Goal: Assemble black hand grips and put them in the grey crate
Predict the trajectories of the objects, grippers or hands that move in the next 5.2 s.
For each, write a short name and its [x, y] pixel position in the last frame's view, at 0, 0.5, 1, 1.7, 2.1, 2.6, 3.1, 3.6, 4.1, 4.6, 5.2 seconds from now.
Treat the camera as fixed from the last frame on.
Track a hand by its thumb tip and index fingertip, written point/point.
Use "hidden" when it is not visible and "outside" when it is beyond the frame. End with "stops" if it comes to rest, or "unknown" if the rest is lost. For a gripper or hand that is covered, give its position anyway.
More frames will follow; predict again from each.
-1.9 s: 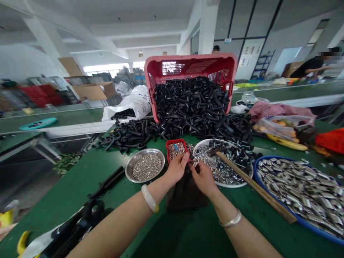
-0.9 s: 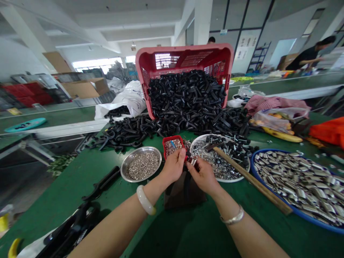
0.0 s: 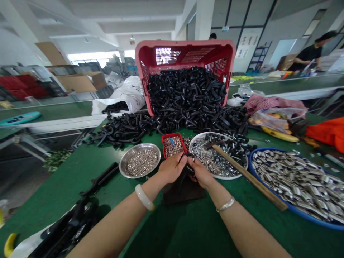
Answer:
black hand grip: [186, 171] [183, 171] [181, 171] [179, 174] [179, 174] [181, 175] [182, 174] stops
wooden-handled hammer: [246, 173] [246, 173] [246, 173] [246, 173] [246, 173] [246, 173] [246, 173] [246, 173] [246, 173] [236, 182] [224, 193]
left hand: [187, 160]/[185, 157] [191, 184]/[181, 162] [186, 172]/[181, 155] [175, 151]/[173, 150] [173, 149]/[173, 148] [182, 166]/[179, 166] [184, 167]/[180, 168] [189, 188]/[182, 167] [188, 187]/[181, 167] [188, 193]/[189, 161] [190, 193]/[186, 162]
right hand: [187, 158]/[186, 162] [187, 152]/[189, 162] [178, 148]/[178, 148] [178, 150]/[181, 150] [182, 153]/[183, 153] [191, 156]/[186, 150] [195, 166]/[194, 167] [191, 166]/[191, 167] [197, 172]/[192, 163] unknown

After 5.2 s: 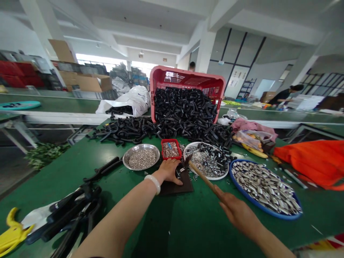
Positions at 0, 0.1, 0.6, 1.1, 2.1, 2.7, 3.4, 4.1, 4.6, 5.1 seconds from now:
black hand grip: [178, 172] [178, 172] [177, 175] [177, 173] [176, 171] [173, 171] [171, 168] [171, 166] [170, 163] [170, 163]
wooden-handled hammer: [209, 183] [209, 180] [222, 173] [226, 177] stops
small blue-handled tool: [169, 145] [169, 145] [169, 145] [169, 145] [169, 144] [182, 146] [190, 161] [188, 158] [175, 144] [175, 144]
left hand: [182, 185]/[181, 162] [182, 186]/[181, 162] [177, 182]/[176, 168] [173, 171]/[174, 171] [173, 167]/[173, 161] [173, 167]/[173, 161] [173, 167]/[173, 161] [173, 167]/[172, 161] [158, 159]/[154, 160] [147, 158]/[147, 159]
right hand: [222, 204]/[214, 186] [223, 202]/[216, 184] [226, 181]/[220, 173] [184, 170]/[181, 167] [169, 148]/[170, 146] [179, 149]/[178, 148] [184, 162]/[186, 161] [182, 159]/[185, 159] [172, 148]/[174, 149] unknown

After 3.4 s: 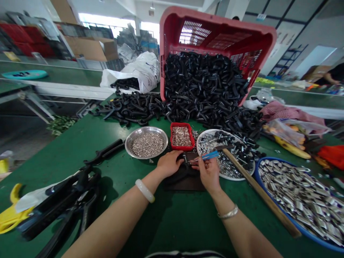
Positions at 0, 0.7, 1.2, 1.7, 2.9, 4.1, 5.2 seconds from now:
small blue-handled tool: [207, 157] [204, 153] [188, 131] stops
left hand: [183, 159]/[183, 152] [183, 159]/[182, 151] [165, 148]/[160, 148] [153, 145]/[153, 145] [183, 150]/[182, 150] [182, 153]/[183, 152] [183, 158]/[182, 158]
right hand: [199, 158]/[201, 156] [196, 154]/[200, 153] [184, 136]/[185, 137] unknown

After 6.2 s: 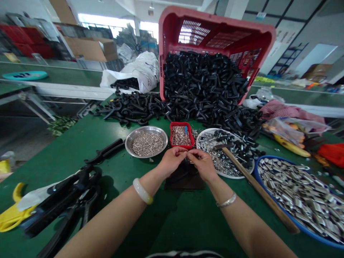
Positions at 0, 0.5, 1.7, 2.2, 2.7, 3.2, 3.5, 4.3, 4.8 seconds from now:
black hand grip: [184, 170] [183, 170] [180, 171] [186, 170] [191, 172] [191, 172] [189, 171] [190, 170] [188, 172]
wooden-handled hammer: [255, 185] [255, 185] [255, 185] [255, 185] [255, 185] [255, 185] [255, 185] [255, 185] [248, 179]
left hand: [188, 153]/[188, 152] [183, 155]/[183, 155] [180, 158]/[182, 147] [186, 161]/[195, 149] [187, 164]/[199, 156] [187, 165]/[201, 159] [187, 162]/[194, 150] [183, 164]/[195, 156] [188, 170]/[192, 165]
right hand: [188, 154]/[188, 153] [192, 164]/[190, 164] [187, 167]/[182, 162] [198, 176]/[195, 163] [199, 176]/[195, 165] [199, 177]/[195, 165] [199, 176]/[195, 164] [199, 176]/[195, 163] [256, 190]/[252, 181]

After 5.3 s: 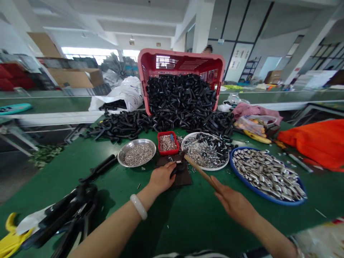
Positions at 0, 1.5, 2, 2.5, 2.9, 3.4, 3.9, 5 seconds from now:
black hand grip: [175, 170] [171, 170] [170, 168] [54, 193] [54, 200] [54, 201] hidden hidden
wooden-handled hammer: [206, 177] [191, 178] [207, 176] [221, 168] [193, 161] [193, 161] [193, 161] hidden
bunch of black hand grips: [69, 215] [69, 215] [69, 215] [69, 215] [69, 215] [71, 223] [63, 223] [63, 248]
left hand: [174, 175]/[176, 164] [171, 175]/[167, 163] [172, 176]/[167, 161] [74, 190]/[66, 183] [71, 186]/[59, 196] [68, 187]/[68, 196] [52, 219]/[45, 221] outside/[41, 245]
right hand: [219, 192]/[212, 175] [206, 190]/[196, 174] [213, 181]/[210, 167] [220, 167]/[221, 155] [140, 186]/[139, 177] [68, 203]/[69, 199] [57, 247]/[67, 223] unknown

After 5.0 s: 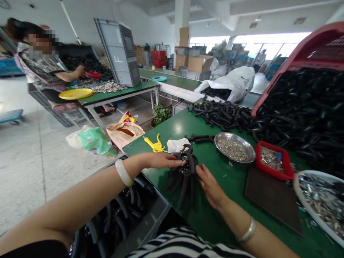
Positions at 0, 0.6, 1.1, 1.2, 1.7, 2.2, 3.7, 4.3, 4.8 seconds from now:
bunch of black hand grips: [184, 174] [186, 160] [190, 167] [190, 163] [192, 153] [204, 154] outside outside outside
black hand grip: hidden [189, 182] [187, 195] [187, 195] [187, 195] [185, 191] hidden hidden hidden
left hand: [180, 163]/[177, 163] [187, 163]/[174, 149] [192, 175]/[178, 148] [191, 170]/[178, 149] [186, 162]/[179, 149] [185, 208]/[182, 175] outside outside outside

